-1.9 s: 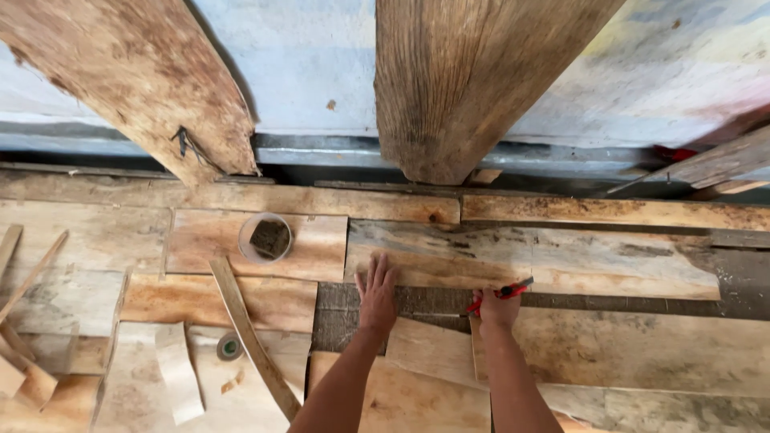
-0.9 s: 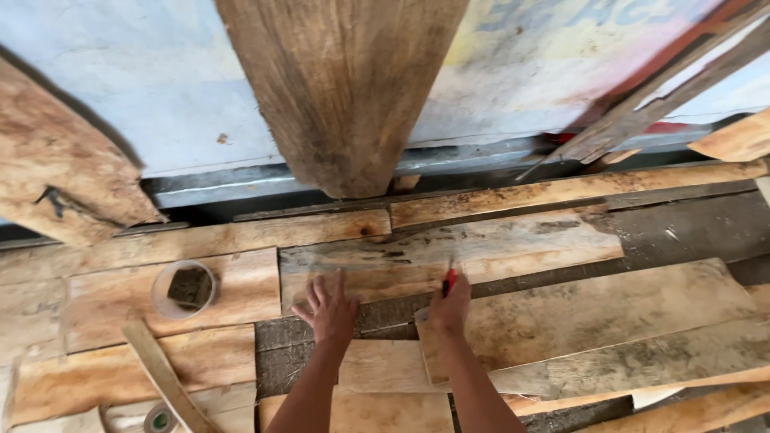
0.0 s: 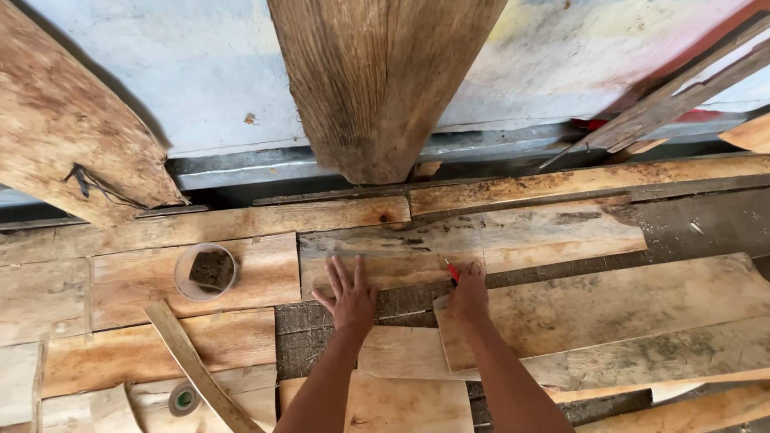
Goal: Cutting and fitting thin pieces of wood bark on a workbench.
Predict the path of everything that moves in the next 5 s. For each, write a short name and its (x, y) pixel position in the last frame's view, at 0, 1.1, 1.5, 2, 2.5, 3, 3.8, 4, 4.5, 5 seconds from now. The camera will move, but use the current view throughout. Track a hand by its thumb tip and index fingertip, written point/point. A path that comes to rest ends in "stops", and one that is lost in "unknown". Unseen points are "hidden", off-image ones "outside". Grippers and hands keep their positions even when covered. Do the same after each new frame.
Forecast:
red utility knife: (454, 274) (502, 220) (497, 195) (496, 198) (494, 201) (495, 203) (469, 224) stops
left hand: (377, 283)/(359, 256) (448, 229)/(433, 206) (445, 230)/(430, 207) (448, 228)/(433, 206) (448, 229)/(433, 207) (448, 230)/(432, 208) (440, 233)/(425, 209) (423, 239)/(407, 212) (415, 248)/(387, 225) (418, 246)/(389, 224)
right hand: (457, 289)/(464, 261) (499, 229)/(503, 216) (500, 202)/(504, 180) (501, 207)/(504, 181) (497, 210)/(501, 184) (500, 211)/(501, 184) (474, 231)/(474, 207) stops

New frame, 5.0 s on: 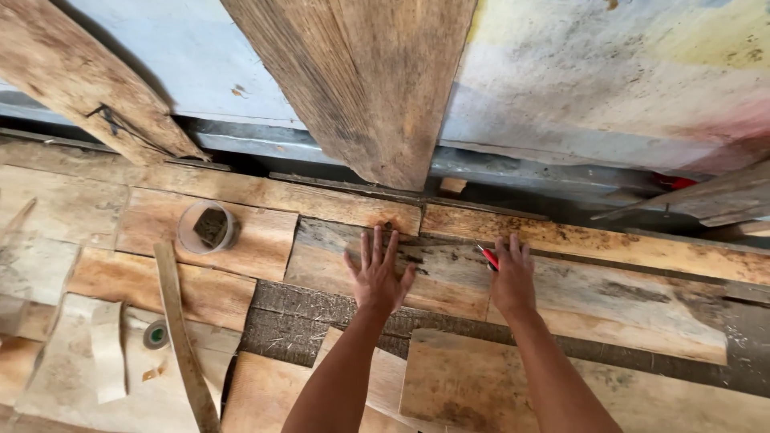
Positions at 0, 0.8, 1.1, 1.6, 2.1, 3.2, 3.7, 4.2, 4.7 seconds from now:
red utility knife: (490, 257) (495, 261) (496, 261) (495, 260) (495, 259) (495, 260) (495, 260) (496, 251) (439, 259)
left hand: (415, 262)/(393, 229) (415, 264)/(396, 230) (414, 265)/(396, 230) (396, 260)/(386, 230) (394, 263)/(382, 228) (398, 263)/(384, 228) (394, 264)/(391, 230) stops
right hand: (494, 269)/(500, 237) (499, 271)/(503, 240) (498, 270)/(503, 240) (497, 267)/(502, 239) (497, 268)/(503, 239) (497, 272)/(502, 241) (497, 268)/(503, 241) (495, 262)/(508, 233) (432, 271)/(448, 260)

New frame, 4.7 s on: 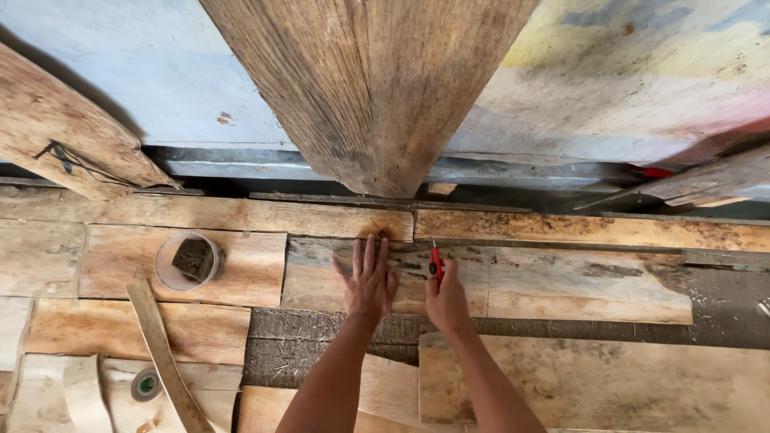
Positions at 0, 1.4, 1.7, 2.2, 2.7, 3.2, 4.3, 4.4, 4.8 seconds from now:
red utility knife: (436, 263) (418, 261) stops
right hand: (431, 276)/(443, 263) (417, 288)/(428, 253) (416, 288)/(429, 253) (417, 288)/(429, 252) (417, 289)/(429, 253) (413, 286)/(426, 249) (410, 283)/(425, 245) stops

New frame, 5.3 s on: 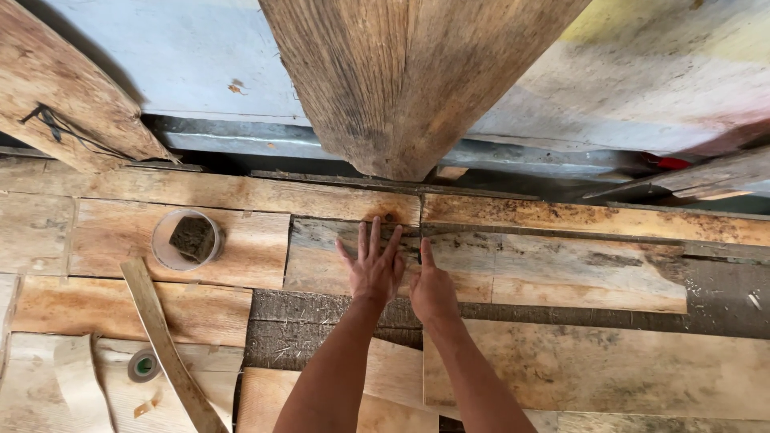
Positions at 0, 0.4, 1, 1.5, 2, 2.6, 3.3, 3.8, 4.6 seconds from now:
red utility knife: (422, 251) (423, 254) (421, 272) (419, 299) (432, 315) (429, 247) (428, 247) (426, 253) (426, 320)
right hand: (415, 275)/(431, 238) (416, 279)/(432, 242) (417, 296)/(431, 258) (413, 323)/(430, 284) (429, 340)/(443, 304) (425, 267)/(441, 238) (424, 268)/(441, 237) (420, 278)/(433, 240) (425, 344)/(435, 309)

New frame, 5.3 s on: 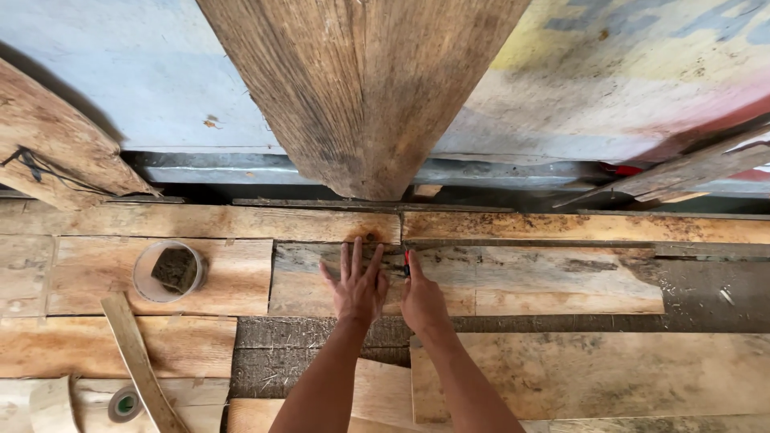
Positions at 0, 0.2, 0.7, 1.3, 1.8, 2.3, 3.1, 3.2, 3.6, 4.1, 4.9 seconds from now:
red utility knife: (407, 262) (406, 262) (405, 269) (409, 334) (412, 261) (407, 263) (405, 295) (405, 305) (410, 331) (412, 262) (408, 270)
right hand: (404, 280)/(417, 251) (404, 281)/(417, 251) (403, 293)/(414, 257) (409, 364)/(419, 322) (408, 283)/(421, 250) (405, 280)/(419, 251) (405, 321)/(412, 282) (406, 334)/(414, 292) (411, 357)/(422, 318) (410, 282)/(423, 251) (405, 294)/(415, 258)

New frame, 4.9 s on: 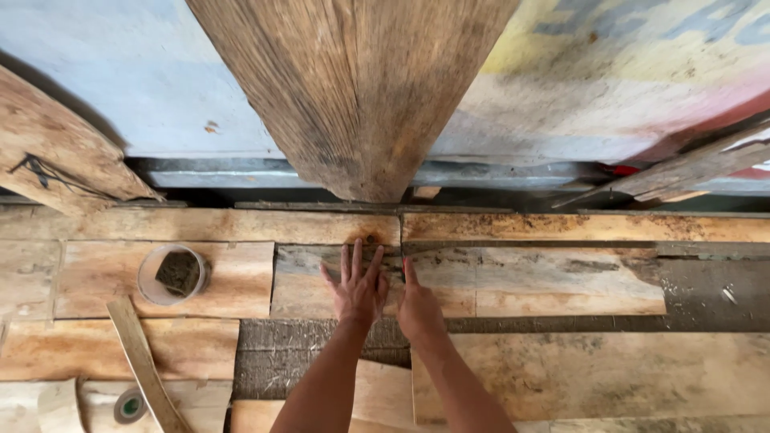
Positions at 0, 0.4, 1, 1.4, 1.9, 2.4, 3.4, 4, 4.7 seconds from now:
red utility knife: (404, 268) (404, 296) (414, 316) (408, 260) (405, 261) (405, 292) (409, 328) (407, 291) (403, 297)
left hand: (382, 276)/(379, 246) (383, 273)/(379, 243) (382, 268)/(380, 240) (382, 273)/(380, 243) (382, 271)/(380, 243) (386, 271)/(382, 242) (382, 273)/(379, 242) (383, 273)/(380, 244) (386, 296)/(390, 274)
right hand: (401, 293)/(412, 257) (406, 320)/(411, 282) (413, 339)/(424, 304) (406, 280)/(419, 249) (402, 283)/(413, 251) (402, 315)/(414, 277) (407, 352)/(418, 318) (406, 312)/(416, 278) (404, 323)/(412, 283)

